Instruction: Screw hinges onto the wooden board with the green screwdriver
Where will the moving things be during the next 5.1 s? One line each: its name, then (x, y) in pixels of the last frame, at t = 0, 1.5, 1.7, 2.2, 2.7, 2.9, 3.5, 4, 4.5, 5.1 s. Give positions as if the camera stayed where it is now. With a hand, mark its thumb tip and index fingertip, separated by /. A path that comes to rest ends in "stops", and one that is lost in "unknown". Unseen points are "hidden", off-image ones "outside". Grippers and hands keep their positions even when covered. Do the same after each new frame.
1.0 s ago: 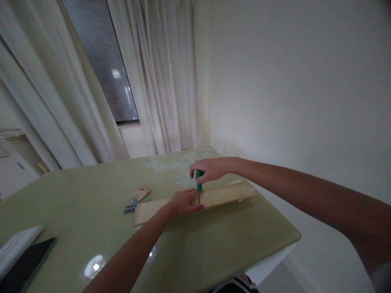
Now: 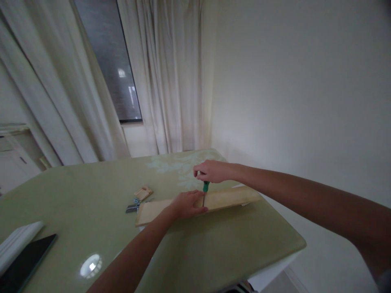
right hand: (198, 178)/(195, 179) (196, 181)/(199, 177) (198, 179)/(198, 180) (199, 185)/(192, 181) (198, 184)/(192, 175) (197, 174)/(201, 173) (198, 180)/(194, 179) (197, 185)/(191, 179) (190, 177)/(194, 176) (192, 174)/(196, 175)

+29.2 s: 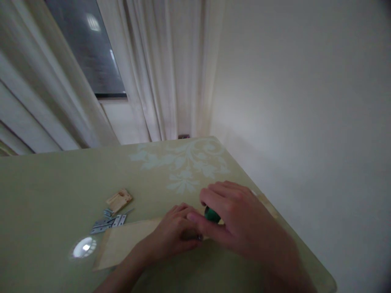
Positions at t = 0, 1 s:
green-handled screwdriver: (210, 217) (208, 226)
left hand: (199, 242)/(199, 237) (200, 230)/(199, 236)
right hand: (193, 214)/(207, 215) (200, 226)/(202, 207)

